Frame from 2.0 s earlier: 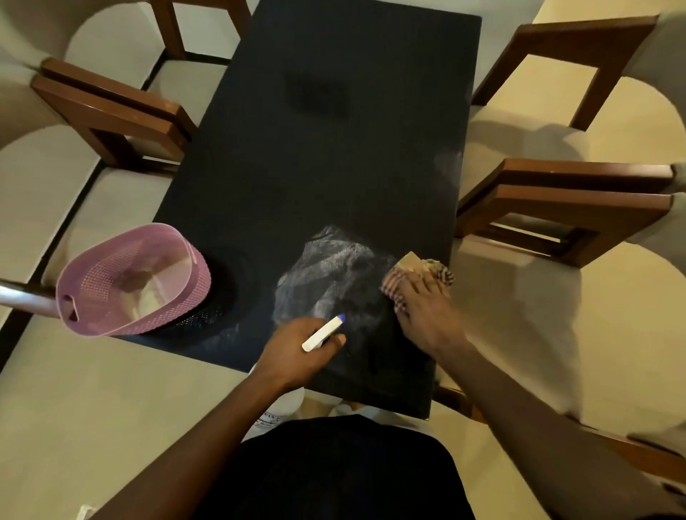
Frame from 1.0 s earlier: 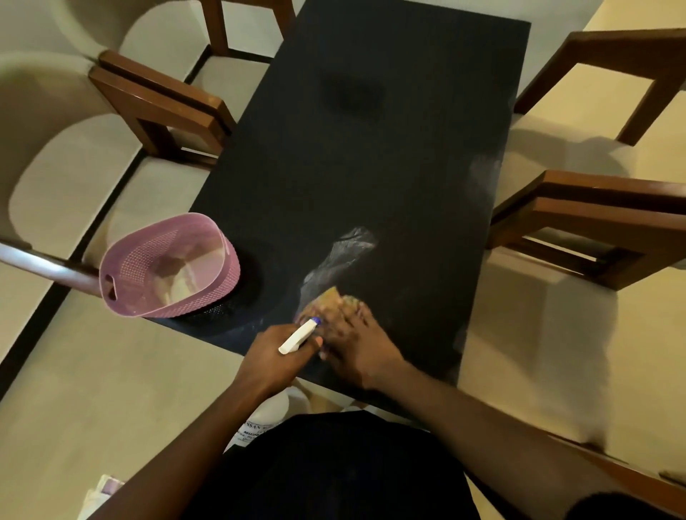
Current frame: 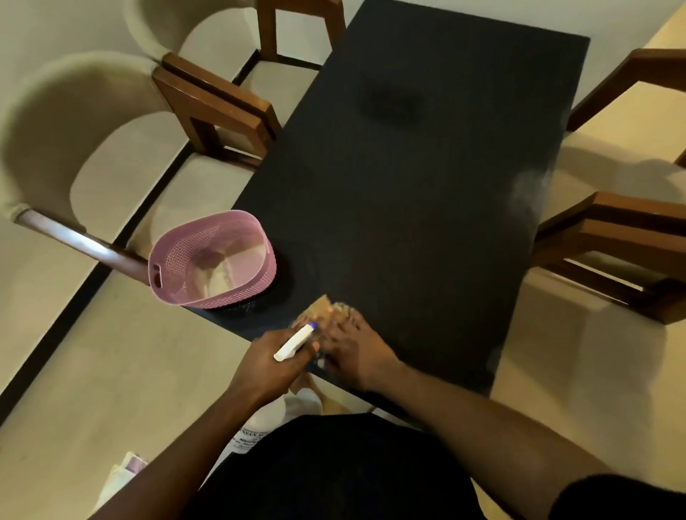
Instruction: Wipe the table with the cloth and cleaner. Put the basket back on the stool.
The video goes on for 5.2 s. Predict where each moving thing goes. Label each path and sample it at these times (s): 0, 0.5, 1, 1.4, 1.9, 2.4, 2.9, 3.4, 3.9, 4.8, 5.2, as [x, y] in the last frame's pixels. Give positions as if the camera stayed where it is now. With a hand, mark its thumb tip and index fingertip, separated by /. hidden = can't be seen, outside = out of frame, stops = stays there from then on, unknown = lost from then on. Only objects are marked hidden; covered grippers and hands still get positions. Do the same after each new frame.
checkered cloth: [324, 316] [457, 300] [377, 378] [501, 311] [337, 306] [381, 391] [441, 365] [245, 251] [230, 263] [241, 256] [241, 256]
white spray bottle with blue nozzle: [272, 388] [287, 392] [302, 406] [318, 418] [300, 408] [292, 396] [216, 323] [139, 243] [180, 257] [186, 271] [186, 271]
left hand: [312, 342]/[303, 362] [335, 352]/[321, 371] [354, 368]/[340, 387] [377, 381]/[357, 397] [351, 363]/[343, 381] [337, 347]/[329, 366] [226, 262]/[228, 264] [121, 192]/[125, 200] [185, 226]/[171, 219] [179, 317]/[133, 281] [166, 471]/[136, 446]
right hand: [322, 364]/[310, 332] [446, 327]/[449, 295] [384, 427]/[369, 396] [496, 335]/[502, 303] [327, 349]/[324, 309] [399, 435]/[370, 413] [438, 384]/[441, 347] [225, 241]/[239, 227] [207, 239]/[204, 247] [207, 301]/[202, 287] [208, 448]/[200, 429]

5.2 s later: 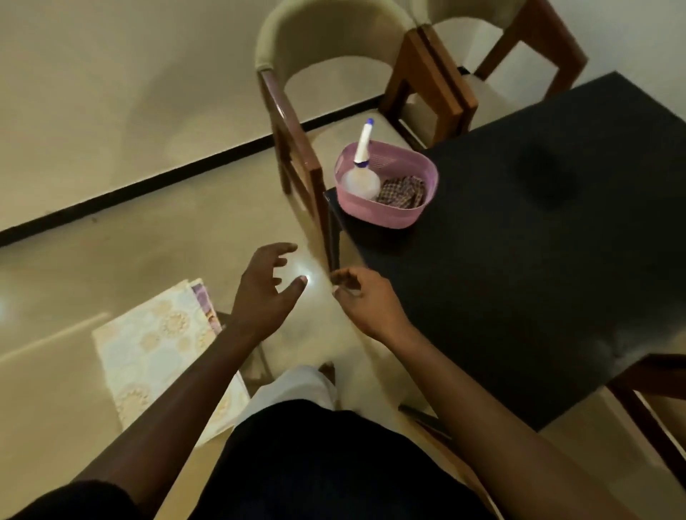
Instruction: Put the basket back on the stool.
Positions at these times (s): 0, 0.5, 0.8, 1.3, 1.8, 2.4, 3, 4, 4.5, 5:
white placemat with gold circles: [166, 365] [166, 365] [166, 365] [163, 366] [150, 363] [218, 320] [443, 367] [478, 334] [492, 347] [492, 347]
purple floral placemat: [206, 305] [206, 305] [206, 305] [206, 307] [193, 300] [267, 220] [492, 510] [589, 347] [597, 339] [597, 339]
left hand: [304, 278]/[295, 249] [176, 395]/[169, 375] [125, 416]/[122, 408] [135, 438]/[125, 439] [98, 443]/[102, 423] [142, 405]/[158, 381] [374, 358]/[381, 327] [434, 319]/[429, 289] [339, 234]/[342, 224] [337, 167]/[332, 158]
right hand: [334, 287]/[331, 273] [243, 377]/[245, 360] [199, 384]/[216, 364] [204, 386]/[232, 359] [209, 382]/[208, 366] [239, 365]/[239, 336] [572, 451]/[563, 419] [534, 440]/[547, 427] [482, 309]/[488, 298] [426, 196]/[443, 192]

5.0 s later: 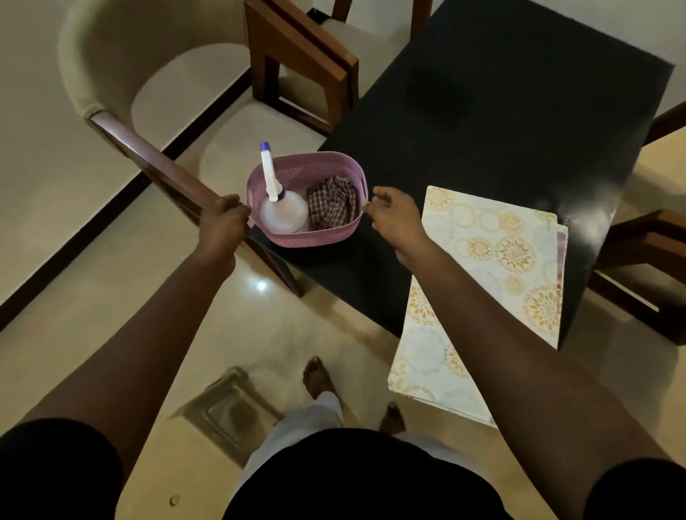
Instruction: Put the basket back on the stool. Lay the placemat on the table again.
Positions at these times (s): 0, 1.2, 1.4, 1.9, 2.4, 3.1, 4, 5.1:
pink plastic basket: [308, 199] [240, 426] [207, 498] outside outside outside outside hidden
left hand: [249, 212]/[236, 200] [165, 471]/[175, 468] outside outside outside outside [391, 428]/[382, 403] [415, 361]/[403, 350]
right hand: [362, 205]/[375, 190] [303, 390]/[298, 396] [268, 453]/[269, 456] outside outside/[173, 514] outside/[186, 501] [449, 429]/[445, 407] [539, 406]/[563, 392]

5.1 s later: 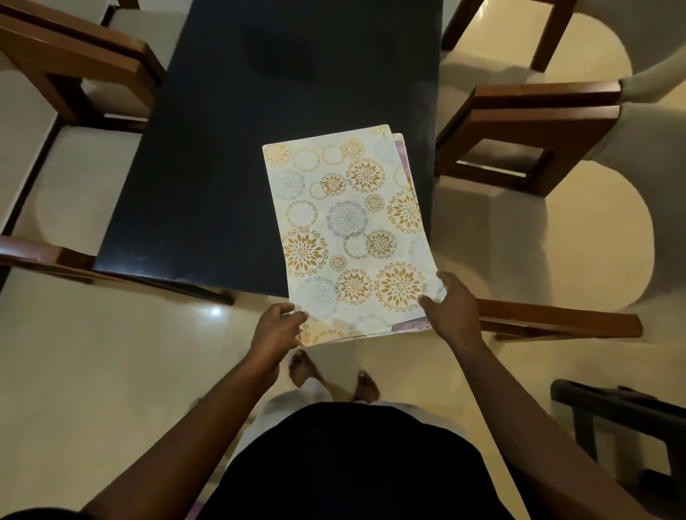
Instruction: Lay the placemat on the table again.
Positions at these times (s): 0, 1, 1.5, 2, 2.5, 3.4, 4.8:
white placemat with gold circles: [348, 234] [312, 110] [261, 20] [261, 8] [259, 2] stops
purple floral placemat: [405, 166] [405, 166] [405, 166] [405, 166] [405, 166] [405, 166] [358, 240]
left hand: [302, 311]/[293, 307] [224, 173]/[223, 167] [184, 56]/[182, 53] [185, 46]/[181, 43] [184, 43]/[179, 41] [230, 111]/[227, 107] [317, 324]/[309, 322]
right hand: [421, 297]/[438, 276] [378, 174]/[380, 163] [304, 53]/[303, 41] [300, 48]/[306, 48] [300, 49]/[309, 46] [312, 115]/[314, 113] [428, 304]/[442, 288]

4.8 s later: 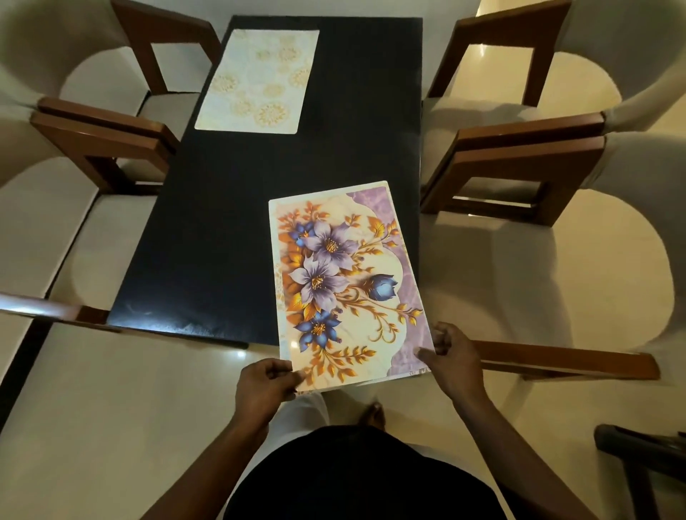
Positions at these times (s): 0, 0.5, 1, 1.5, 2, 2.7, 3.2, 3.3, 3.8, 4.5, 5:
purple floral placemat: [345, 285] [355, 280] [362, 181] [369, 107] [369, 99] [366, 94] [363, 86] stops
white placemat with gold circles: hidden [353, 336] [353, 336] [353, 336] [353, 336] [353, 336] [353, 336] [353, 336] [353, 336] [353, 336] [340, 283]
left hand: [303, 373]/[295, 370] [301, 359]/[297, 356] [288, 220]/[288, 217] [306, 121]/[305, 122] [313, 116]/[309, 122] [310, 121]/[307, 124] [300, 155]/[298, 158] [302, 167]/[301, 170] [296, 262]/[292, 259] [280, 353]/[276, 338] [273, 358]/[268, 344]
right hand: [415, 349]/[429, 331] [430, 334]/[429, 329] [417, 225]/[414, 227] [406, 126]/[407, 129] [409, 119]/[411, 122] [409, 129]/[411, 130] [390, 163]/[392, 166] [381, 172]/[383, 174] [370, 259]/[375, 258] [386, 347]/[393, 338] [407, 345]/[413, 326]

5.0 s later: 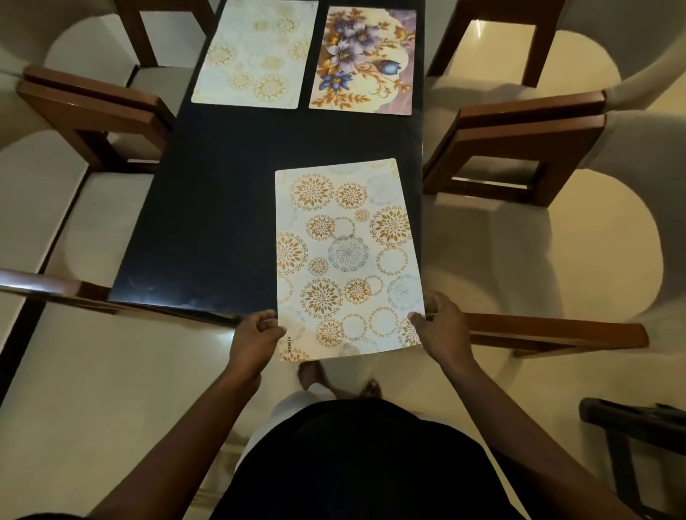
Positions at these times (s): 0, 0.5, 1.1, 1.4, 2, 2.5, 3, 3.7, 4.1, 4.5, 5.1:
white placemat with gold circles: [345, 257] [326, 247] [224, 195] [216, 195] stops
left hand: [281, 329]/[275, 316] [246, 305]/[247, 298] [141, 243]/[139, 236] [136, 237]/[137, 231] [138, 243]/[138, 239] [140, 244]/[140, 240] [144, 238]/[141, 232] [234, 261]/[231, 257] [288, 317]/[286, 313] [284, 321]/[290, 316] [288, 313]/[290, 306]
right hand: [412, 315]/[418, 297] [396, 305]/[396, 293] [266, 262]/[267, 253] [250, 258]/[253, 250] [258, 260]/[268, 251] [257, 261]/[268, 259] [262, 259]/[268, 258] [323, 264]/[328, 261] [393, 294]/[399, 283] [410, 302]/[416, 295] [432, 301]/[431, 295]

